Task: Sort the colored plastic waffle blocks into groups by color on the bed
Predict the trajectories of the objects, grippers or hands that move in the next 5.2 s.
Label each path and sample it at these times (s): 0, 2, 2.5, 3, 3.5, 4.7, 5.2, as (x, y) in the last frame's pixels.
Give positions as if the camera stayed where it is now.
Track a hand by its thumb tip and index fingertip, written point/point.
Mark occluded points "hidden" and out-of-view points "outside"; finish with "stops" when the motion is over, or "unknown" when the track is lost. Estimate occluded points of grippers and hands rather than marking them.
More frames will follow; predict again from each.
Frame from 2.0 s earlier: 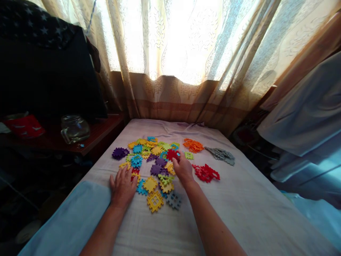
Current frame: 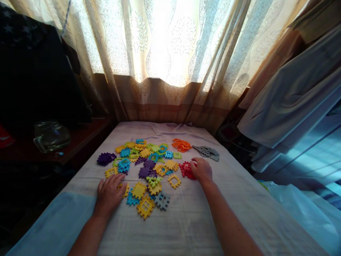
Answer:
bunch of red waffle blocks: (188, 170) (234, 167) (234, 167) (223, 164) (215, 156) (221, 160) (221, 160)
bunch of gray waffle blocks: (207, 152) (206, 149) (204, 144) stops
yellow square frame block: (174, 181) (174, 181) (174, 181) (174, 181) (174, 181) (191, 175) (193, 177)
yellow window block: (145, 207) (145, 207) (145, 207) (145, 207) (145, 207) hidden (140, 202)
right hand: (190, 162)/(190, 159) (205, 155)/(207, 155) (203, 149)/(205, 149) (219, 166)/(225, 160) (213, 156)/(220, 153) (191, 180)/(190, 173) (144, 213)/(144, 196)

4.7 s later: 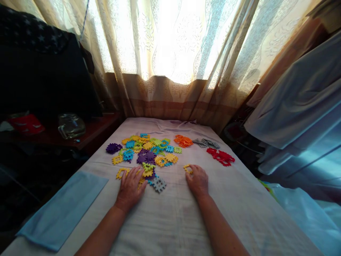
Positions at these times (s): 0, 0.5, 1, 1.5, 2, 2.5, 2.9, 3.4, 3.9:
yellow window block: hidden (140, 187) (157, 165) (190, 170) (191, 169) (191, 169) hidden hidden hidden
solid yellow waffle block: (136, 177) (136, 177) (136, 177) (136, 177) (137, 177) (150, 177) (188, 162) stops
yellow arch frame block: (123, 174) (123, 174) (123, 174) (123, 174) (123, 174) (123, 174) (123, 174) (124, 172) (137, 172)
left hand: (144, 181)/(144, 172) (128, 183)/(130, 180) (128, 183)/(129, 175) (130, 183)/(130, 182) (135, 183)/(135, 178) (147, 183)/(147, 173) (130, 173)/(129, 166) (123, 175)/(122, 170) (134, 171)/(134, 165)
right hand: (188, 173)/(188, 166) (142, 195)/(143, 181) (162, 168)/(159, 167) (195, 163)/(195, 163) (183, 164)/(181, 162) (150, 184)/(152, 174) (187, 164)/(190, 162) (193, 163)/(194, 161) (168, 169)/(167, 163)

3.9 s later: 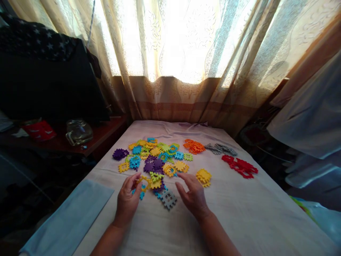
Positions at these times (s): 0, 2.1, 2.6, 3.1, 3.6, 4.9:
yellow waffle block: (156, 183) (156, 183) (156, 183) (156, 183) (155, 184) (206, 172)
right hand: (179, 182)/(177, 174) (212, 176)/(209, 172) (211, 176)/(208, 172) (207, 176)/(204, 171) (155, 189)/(154, 184) (212, 169)/(211, 166)

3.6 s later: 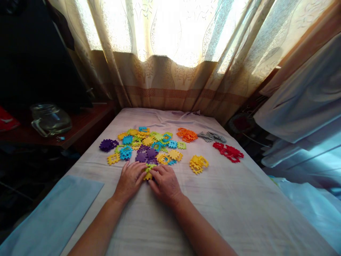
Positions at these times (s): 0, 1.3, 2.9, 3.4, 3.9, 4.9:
yellow waffle block: (149, 175) (199, 160) (203, 160) (203, 160) hidden hidden
solid yellow waffle block: (174, 154) (174, 154) (174, 154) (174, 154) (175, 155) (201, 156)
right hand: (150, 180)/(148, 175) (205, 156)/(204, 154) (231, 147)/(227, 140) (214, 148)/(209, 144) (178, 156)/(177, 150) (199, 155)/(197, 151)

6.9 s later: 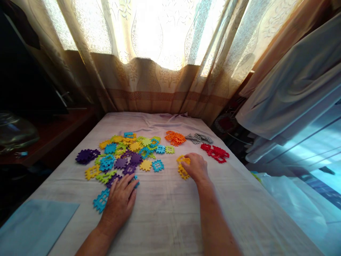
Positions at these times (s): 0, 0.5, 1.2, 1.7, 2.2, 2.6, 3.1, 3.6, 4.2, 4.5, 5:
solid yellow waffle block: (146, 165) (146, 165) (146, 166) (164, 162) (181, 161) hidden hidden hidden hidden hidden hidden
yellow window block: (92, 172) (92, 172) (92, 172) (92, 172) (92, 172) (92, 172) (92, 172) (92, 172) (115, 165) (116, 158) (187, 157)
left hand: (133, 190)/(139, 181) (134, 190)/(139, 182) (134, 190)/(139, 183) (134, 190)/(139, 183) (147, 164)/(143, 153) (140, 179)/(141, 167) (111, 157)/(108, 153) (91, 158)/(103, 154) (80, 160)/(96, 154) (77, 160)/(95, 154) (104, 157)/(108, 154)
right hand: (184, 161)/(184, 158) (186, 157)/(191, 153) (149, 169)/(149, 162) (164, 166)/(164, 161) (180, 163)/(178, 158) (175, 163)/(173, 159) (170, 165)/(169, 161) (148, 173)/(144, 170) (118, 169)/(120, 167) (117, 164)/(118, 161) (188, 156)/(188, 157)

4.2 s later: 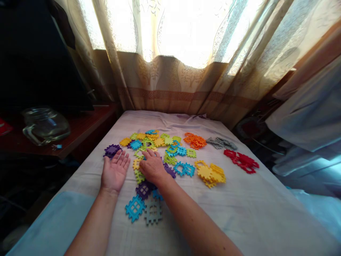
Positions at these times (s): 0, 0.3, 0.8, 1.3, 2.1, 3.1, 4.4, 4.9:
yellow window block: (137, 164) (139, 157) (216, 163) hidden hidden hidden hidden hidden
solid yellow waffle block: (159, 142) (159, 142) (159, 142) (159, 142) (159, 141) (194, 154) hidden hidden
gray grid waffle block: (153, 213) (153, 213) (153, 213) (153, 213) (153, 213) (153, 213) (152, 214) (147, 199)
purple window block: (144, 189) (144, 189) (144, 189) (144, 189) (144, 189) (144, 189) (144, 189) (136, 185)
left hand: (106, 156)/(120, 151) (104, 156)/(120, 151) (128, 155)/(132, 152) (121, 155)/(127, 152) (118, 155)/(124, 150) stops
right hand: (140, 167)/(141, 166) (140, 163)/(140, 160) (214, 162)/(212, 163) (205, 159)/(201, 161) (158, 150)/(158, 152) (195, 159)/(195, 157) (152, 220)/(149, 183) (140, 199)/(143, 174)

